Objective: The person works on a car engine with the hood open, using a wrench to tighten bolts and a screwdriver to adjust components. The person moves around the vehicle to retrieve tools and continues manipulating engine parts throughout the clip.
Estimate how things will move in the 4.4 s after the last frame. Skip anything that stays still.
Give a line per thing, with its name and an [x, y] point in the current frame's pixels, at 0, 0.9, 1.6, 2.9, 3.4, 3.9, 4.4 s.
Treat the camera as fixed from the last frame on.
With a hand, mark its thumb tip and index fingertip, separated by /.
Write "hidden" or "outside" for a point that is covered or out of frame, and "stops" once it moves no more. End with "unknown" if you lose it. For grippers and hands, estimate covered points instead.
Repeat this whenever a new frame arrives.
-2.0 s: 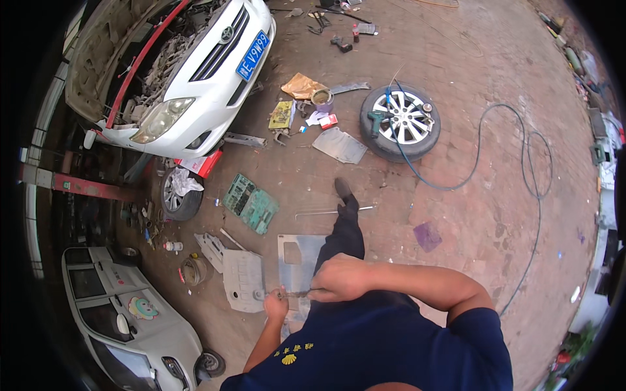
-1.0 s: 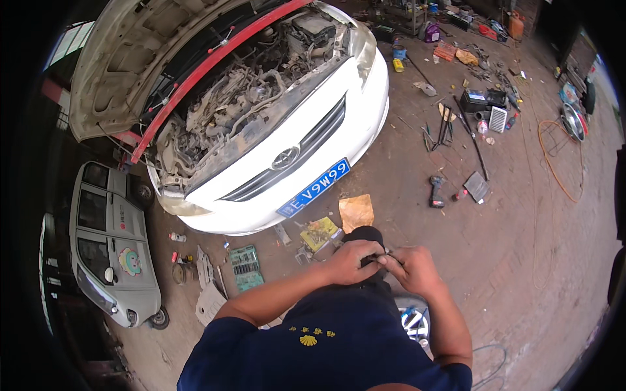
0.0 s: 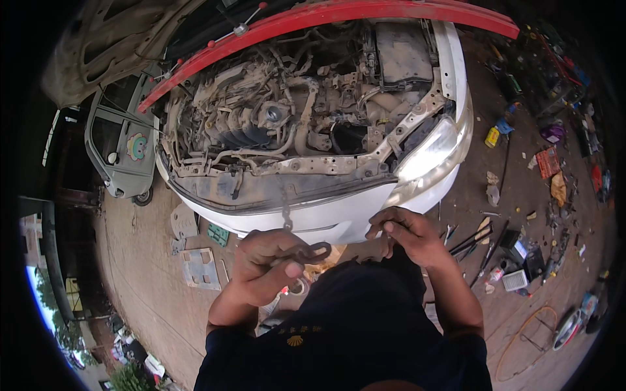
rusty metal chain: [296, 239] [259, 107] [274, 110] [250, 97] [232, 77] [244, 74] [247, 77]
small steel bolt: [379, 234] [322, 110] [316, 108] [289, 72] [290, 84] [290, 95] hidden
left hand: [300, 263]/[306, 257] [228, 90]/[242, 94] [281, 106]/[281, 105] [255, 94]/[258, 101] [243, 78]/[243, 81] [250, 72]/[250, 74] [254, 76]/[250, 78]
right hand: [387, 223]/[377, 226] [330, 109]/[321, 109] [321, 103]/[316, 110] [288, 67]/[292, 81] [269, 68]/[272, 63] [290, 94]/[288, 94] [282, 90]/[281, 93]

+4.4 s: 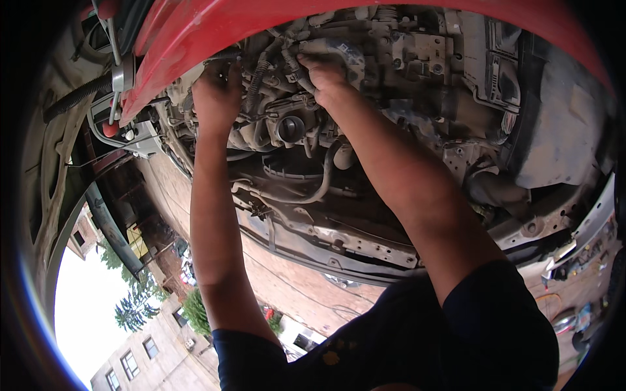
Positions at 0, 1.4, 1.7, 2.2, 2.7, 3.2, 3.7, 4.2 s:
left hand: [236, 66]/[230, 69] [247, 64]/[241, 67] [238, 64]/[235, 67] [243, 61]/[242, 63] [240, 69]/[239, 67] [239, 59]/[240, 55] stops
right hand: [298, 54]/[298, 56] [298, 60]/[290, 61] [297, 58]/[291, 59] [296, 59]/[291, 61] [289, 61]/[286, 63] [288, 55]/[283, 57] [290, 53]/[283, 56] [284, 53]/[278, 57]

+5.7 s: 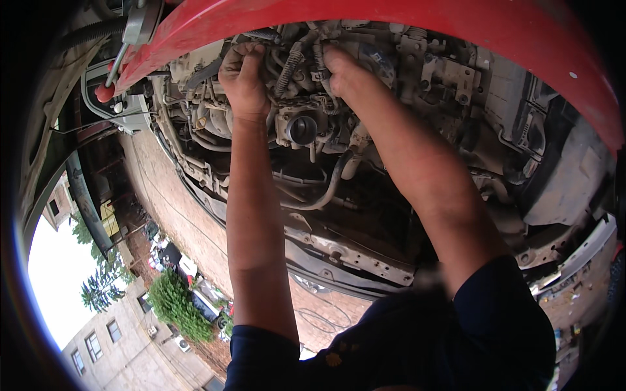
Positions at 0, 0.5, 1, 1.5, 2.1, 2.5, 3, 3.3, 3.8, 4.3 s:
rusty metal chain: [255, 50] [257, 45] [261, 44] [263, 33] [260, 41] [257, 45] [261, 40] [258, 46] stops
left hand: [256, 48]/[256, 48] [255, 43]/[258, 43] [260, 42]/[262, 42] [260, 33]/[263, 35] [257, 40]/[262, 42] [252, 45]/[258, 47] [257, 39]/[262, 43] [254, 44]/[259, 46] [253, 50]/[255, 53] [253, 49]/[255, 52]
right hand: [307, 46]/[295, 47] [311, 41]/[299, 44] [310, 42]/[301, 44] [314, 38]/[305, 40] [311, 40]/[304, 38] [307, 44]/[299, 42] [310, 37]/[300, 36] [307, 40]/[296, 41] [301, 46]/[293, 46] [304, 46]/[294, 47]

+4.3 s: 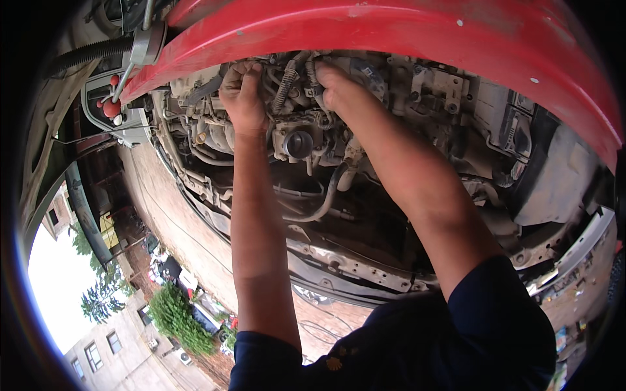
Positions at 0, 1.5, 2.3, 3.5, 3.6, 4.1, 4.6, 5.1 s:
rusty metal chain: [258, 65] [277, 103] [295, 115] [309, 119] [312, 121] [312, 120] [311, 122] [304, 121]
left hand: [254, 65]/[255, 68] [274, 125]/[284, 129] [310, 148]/[309, 149] [326, 150]/[324, 152] [329, 150]/[326, 152] [332, 150]/[327, 151] [333, 153]/[328, 150] [317, 152]/[326, 150]
right hand: [302, 60]/[292, 61] [479, 273]/[487, 269] [483, 266]/[492, 261] stops

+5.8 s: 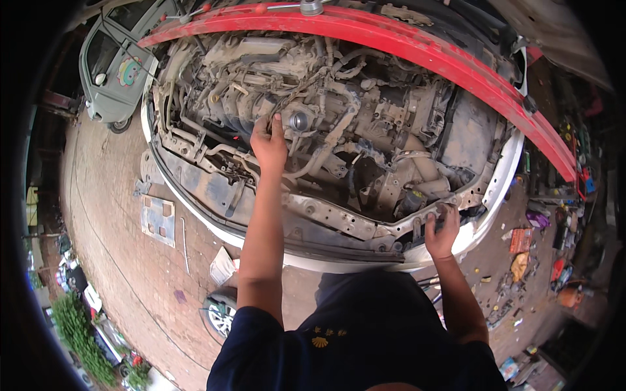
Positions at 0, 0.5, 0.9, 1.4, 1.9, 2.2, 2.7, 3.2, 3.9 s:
rusty metal chain: [286, 103] [329, 108] [329, 73] [317, 54] [309, 55] [304, 55] [299, 54] stops
left hand: [277, 115]/[277, 122] [325, 105]/[318, 98] [322, 62]/[318, 56] [314, 37]/[316, 40] [310, 31]/[314, 31] [309, 34]/[314, 33] [297, 42]/[301, 41] [290, 47]/[296, 44] [294, 39]/[297, 36]
right hand: [430, 215]/[437, 205] [316, 95]/[314, 81] [309, 69]/[308, 58] [352, 68]/[351, 62] [320, 63]/[327, 49] [316, 63]/[324, 55] [310, 64]/[320, 63] stops

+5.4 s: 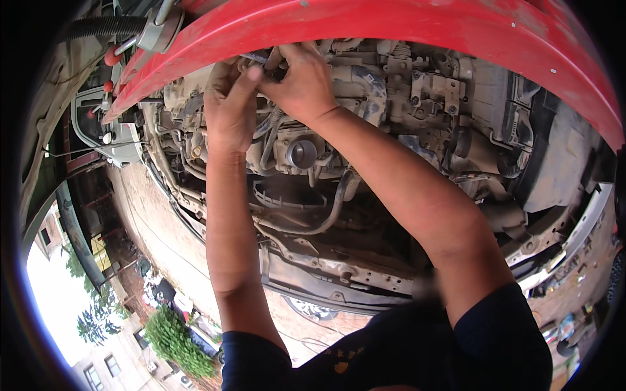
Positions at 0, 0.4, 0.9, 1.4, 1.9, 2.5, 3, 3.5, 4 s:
rusty metal chain: [269, 70] [272, 60] [281, 58] [277, 54] [270, 58] [272, 57] [288, 50] [284, 60] [296, 50]
threaded hook screw with red-knobbed handle: [160, 29] [140, 28] [157, 33] [157, 31] [155, 38] [156, 35] [161, 30] [179, 27] [178, 20]
left hand: [255, 68]/[248, 47] [258, 61]/[251, 51] [268, 57]/[258, 45] [262, 60]/[253, 59] [258, 62]/[242, 59] [257, 68]/[245, 62] [273, 52]/[261, 42] [280, 53]/[263, 39] [289, 49]/[271, 33]
right hand: [261, 72]/[273, 61] [283, 53]/[281, 43] [282, 46]/[285, 30] [301, 18]/[288, 18] [284, 31]/[275, 30] [293, 32]/[281, 24] [299, 17]/[287, 11] [231, 179]/[224, 158] outside

